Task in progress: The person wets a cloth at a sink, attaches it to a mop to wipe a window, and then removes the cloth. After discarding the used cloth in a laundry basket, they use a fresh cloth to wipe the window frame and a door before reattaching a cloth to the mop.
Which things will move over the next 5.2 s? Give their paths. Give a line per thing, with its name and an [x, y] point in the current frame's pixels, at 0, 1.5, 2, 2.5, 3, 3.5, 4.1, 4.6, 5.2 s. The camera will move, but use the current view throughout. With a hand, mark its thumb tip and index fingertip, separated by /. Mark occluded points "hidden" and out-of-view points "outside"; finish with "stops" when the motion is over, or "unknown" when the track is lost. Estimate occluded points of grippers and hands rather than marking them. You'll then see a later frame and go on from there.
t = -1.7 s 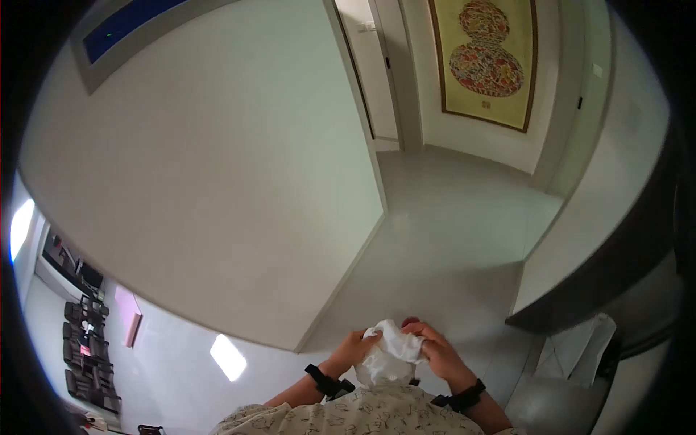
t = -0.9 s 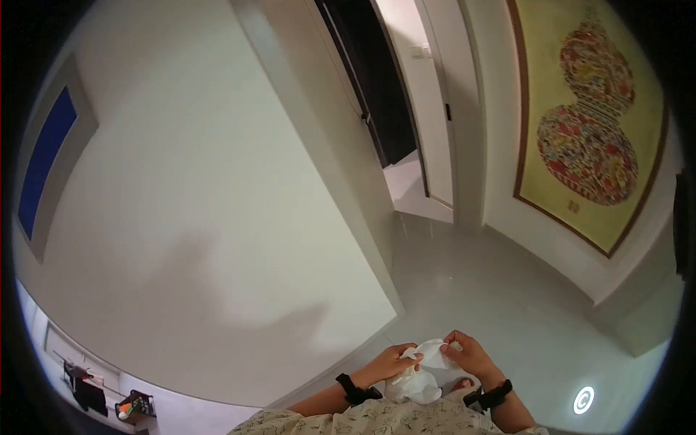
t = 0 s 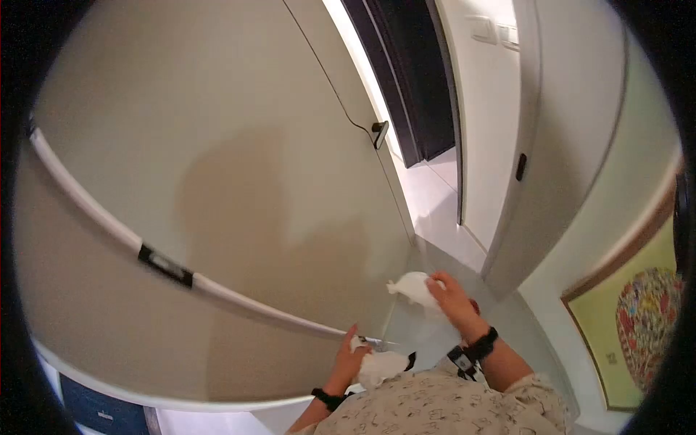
white cloth: [414, 288] [404, 218] [429, 207] [443, 198] [447, 204] [477, 223] [566, 398] outside outside
white cloth: [380, 366] [451, 276] [474, 267] [490, 251] [496, 238] [526, 261] [602, 382] outside hidden
beige door with lever handle: [272, 174] [266, 186] [260, 189] [254, 198] [252, 224] [252, 224] [252, 224] hidden hidden
left hand: [367, 350]/[359, 328] [430, 276]/[408, 269] [463, 261]/[446, 257] [482, 245]/[465, 241] [499, 237]/[485, 236] [519, 261]/[503, 259] [597, 392]/[585, 405] unknown
right hand: [429, 282]/[430, 283] [401, 214]/[393, 216] [425, 206]/[421, 212] [441, 197]/[436, 202] [443, 203]/[445, 209] [474, 220]/[471, 233] [562, 408]/[561, 408] outside outside

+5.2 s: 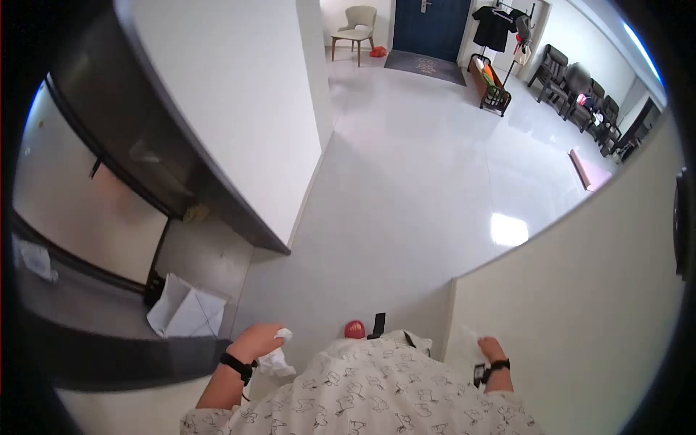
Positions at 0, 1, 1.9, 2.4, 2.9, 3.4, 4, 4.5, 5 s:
white cloth: [469, 346] [422, 86] [334, 22] [289, 20] [247, 29] [202, 44] [169, 56] [172, 51] [177, 46]
white cloth: [276, 357] [341, 89] [330, 33] [276, 37] [234, 40] [197, 54] [163, 71] [165, 65] [163, 64]
left hand: [281, 343]/[281, 337] [339, 55]/[342, 54] [323, 12]/[323, 14] [275, 16]/[274, 17] [231, 21]/[231, 22] [192, 39]/[193, 40] [157, 57]/[159, 58] stops
right hand: [477, 340]/[479, 344] [425, 79]/[429, 83] [338, 19]/[338, 22] [288, 19]/[288, 20] [241, 28]/[237, 32] [200, 43]/[197, 47] [169, 56]/[168, 57] [173, 50]/[171, 52] [178, 44]/[177, 46]

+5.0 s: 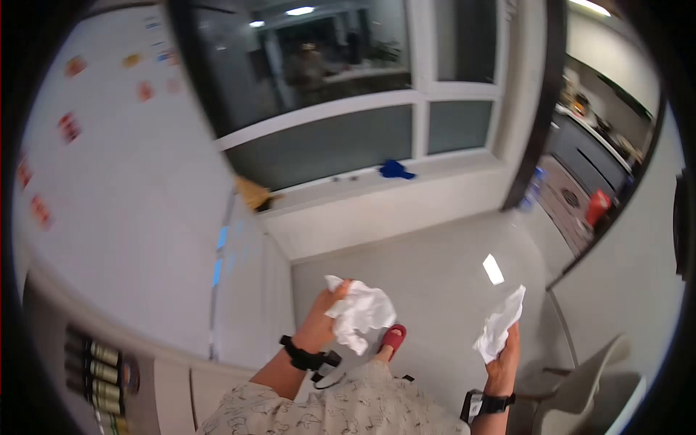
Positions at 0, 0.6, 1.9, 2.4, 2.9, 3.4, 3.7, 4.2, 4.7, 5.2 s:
white cloth: [499, 325] [577, 243] [606, 152] [582, 116] [561, 97] [546, 89] [543, 91] [539, 93] stops
white cloth: [360, 312] [488, 191] [565, 136] [537, 115] [523, 112] stops
left hand: [351, 288]/[359, 292] [503, 160]/[502, 162] [572, 128]/[569, 125] [552, 113]/[548, 107] [563, 97]/[556, 92] [548, 90]/[546, 88] [541, 89]/[541, 90] [537, 91]/[537, 92] stops
right hand: [513, 319]/[506, 304] [587, 243]/[582, 241] [608, 151]/[607, 151] [585, 115]/[583, 115] [564, 95]/[561, 95] [554, 89]/[550, 88] [541, 89]/[538, 88] [527, 92]/[523, 88] [526, 90]/[523, 90] [526, 86]/[523, 87]

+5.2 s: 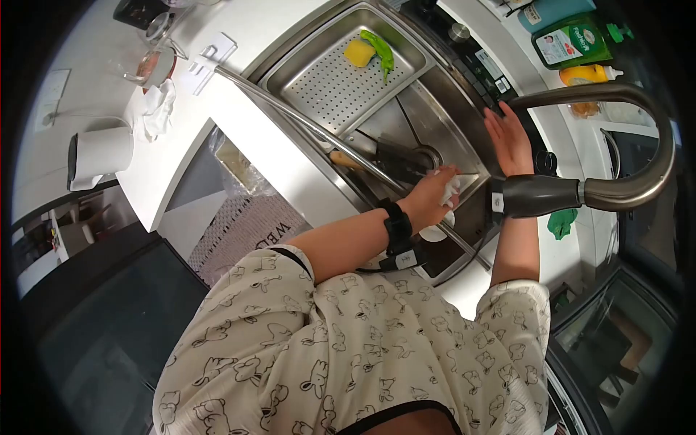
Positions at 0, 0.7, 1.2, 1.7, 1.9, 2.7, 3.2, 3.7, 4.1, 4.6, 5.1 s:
white cloth: [451, 191] [450, 134] [406, 94] [233, 88] [208, 110] [161, 161] [179, 170] [186, 164] [176, 167] stops
flat mop with metal pole: [346, 150] [346, 150] [346, 150] [346, 150] [346, 150] [346, 150] [346, 150] [346, 150] [310, 107] [279, 129] [144, 242]
left hand: [451, 169]/[458, 174] [427, 138]/[447, 146] [342, 101]/[353, 94] [137, 132]/[144, 128] [119, 153]/[125, 148] [87, 191]/[91, 188] [129, 214]/[129, 211] [141, 193]/[126, 177] [151, 232]/[137, 214] [146, 252]/[139, 237] [136, 206]/[129, 190]
right hand: [506, 114]/[498, 101] [438, 172]/[456, 152] [374, 120]/[376, 113] [159, 88]/[162, 91] [153, 105]/[158, 105] [109, 166]/[110, 163] [145, 188]/[143, 188] [149, 177]/[135, 154] [321, 148]/[331, 127] [295, 177]/[307, 163] [162, 359]/[150, 344]

